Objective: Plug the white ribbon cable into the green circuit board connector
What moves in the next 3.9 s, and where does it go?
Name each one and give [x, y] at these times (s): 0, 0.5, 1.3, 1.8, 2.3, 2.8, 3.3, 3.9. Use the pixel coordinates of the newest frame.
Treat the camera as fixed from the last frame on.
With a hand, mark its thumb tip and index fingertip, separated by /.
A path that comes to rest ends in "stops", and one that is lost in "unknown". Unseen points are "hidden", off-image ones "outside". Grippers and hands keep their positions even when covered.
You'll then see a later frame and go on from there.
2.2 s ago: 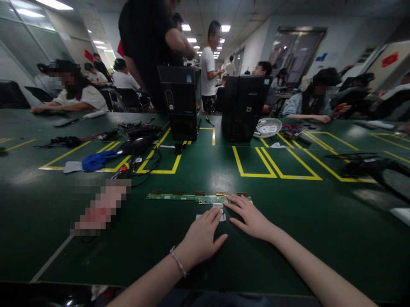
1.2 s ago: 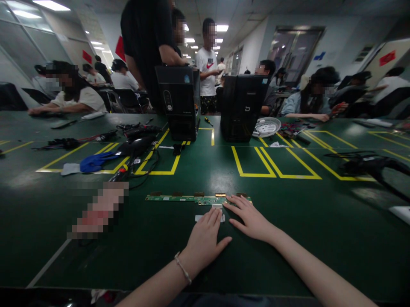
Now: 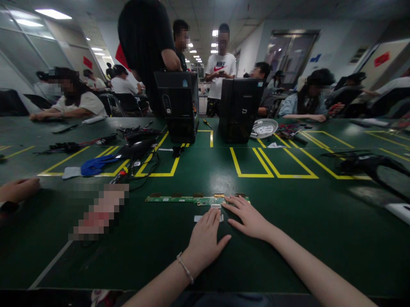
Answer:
white ribbon cable: [199, 219] [198, 219] [198, 221] [198, 220] [198, 220] [198, 218] [201, 227] [201, 227]
left hand: [229, 236]/[220, 213] [229, 234]/[221, 212] [228, 234]/[220, 212] [227, 234]/[220, 212] [229, 235]/[220, 212] [226, 232]/[221, 210] [178, 219]/[178, 208] [163, 224]/[162, 213]
right hand: [229, 221]/[222, 204] [230, 221]/[222, 204] [230, 220]/[222, 204] [230, 220]/[222, 204] [231, 220]/[222, 204] [231, 221]/[222, 204] [230, 220]/[222, 203] [224, 228]/[215, 211]

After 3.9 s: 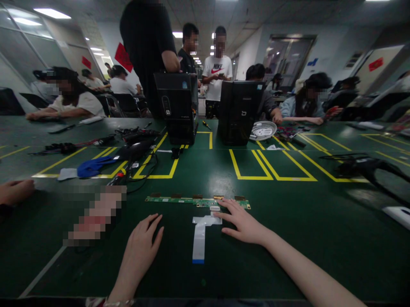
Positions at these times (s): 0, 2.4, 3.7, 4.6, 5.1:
long green circuit board: [197, 201] [343, 203] [343, 203] [343, 203] [319, 200]
white ribbon cable: [201, 230] [319, 217] [187, 245] stops
right hand: [224, 231]/[214, 214] [336, 222]/[335, 215] [211, 253]/[202, 226] [348, 221]/[383, 231] unknown

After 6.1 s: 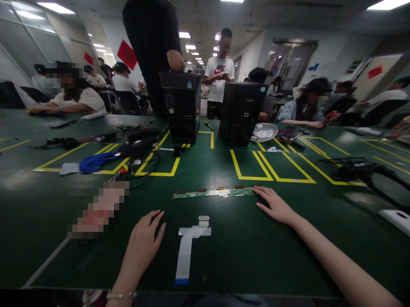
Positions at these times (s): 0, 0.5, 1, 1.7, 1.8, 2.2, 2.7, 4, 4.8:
long green circuit board: [219, 193] [201, 197] [202, 197] [202, 198] [201, 200] stops
white ribbon cable: [187, 241] [187, 241] [187, 241] [187, 241] [187, 241] [194, 230] [199, 223] [199, 223] [203, 248]
left hand: [164, 224]/[164, 213] [164, 224]/[164, 213] [164, 224]/[164, 212] [183, 233]/[188, 219] [195, 238]/[201, 226] [217, 243]/[220, 227] [225, 235]/[224, 218] [226, 236]/[224, 219] [220, 233]/[225, 217]
right hand: [257, 204]/[252, 189] [239, 208]/[235, 196] [239, 210]/[235, 199] [231, 219]/[225, 202] [230, 221]/[224, 203] [229, 222]/[224, 206] stops

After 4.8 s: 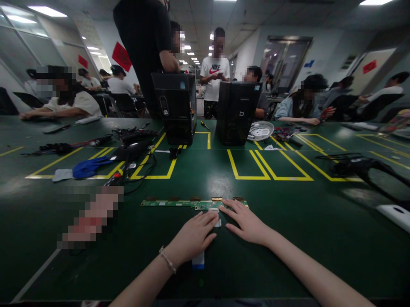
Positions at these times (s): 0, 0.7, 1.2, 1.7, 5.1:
long green circuit board: [195, 204] [193, 205] [195, 206] [194, 205] [343, 201]
white ribbon cable: [199, 252] [201, 246] [201, 236] [201, 235] [331, 213]
left hand: [216, 235]/[221, 218] [211, 228]/[217, 210] [179, 232]/[181, 217] stops
right hand: [227, 226]/[219, 208] [227, 226]/[220, 208] [227, 225]/[220, 207] [224, 239]/[213, 220] [344, 221]/[347, 222]

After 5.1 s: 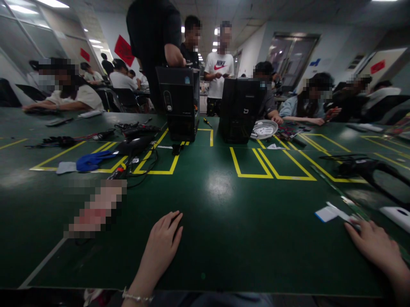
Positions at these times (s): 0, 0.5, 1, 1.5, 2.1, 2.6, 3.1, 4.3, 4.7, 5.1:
long green circuit board: [346, 200] [346, 200] [346, 200] [346, 200] [346, 200] [345, 202] [301, 204] [196, 196] [197, 197] [197, 202]
white ribbon cable: [333, 213] [290, 204] [201, 219] [206, 223] [206, 222] [206, 223] [207, 223] [210, 224] [203, 224] [198, 227]
left hand: [180, 227]/[183, 214] [180, 227]/[183, 214] [207, 243]/[216, 228] [207, 239]/[213, 226] [207, 240]/[213, 227] [207, 240]/[213, 226] [207, 241]/[214, 228] [214, 245]/[219, 231] [220, 240]/[224, 225] [223, 241]/[224, 224]
right hand: [346, 222]/[350, 222] [313, 219]/[302, 209] [223, 234]/[210, 220] [244, 222]/[238, 206] [363, 228]/[386, 240] [355, 228]/[377, 235] [326, 234]/[328, 220] [231, 213]/[226, 201] [226, 212]/[219, 200] [228, 219]/[221, 206]

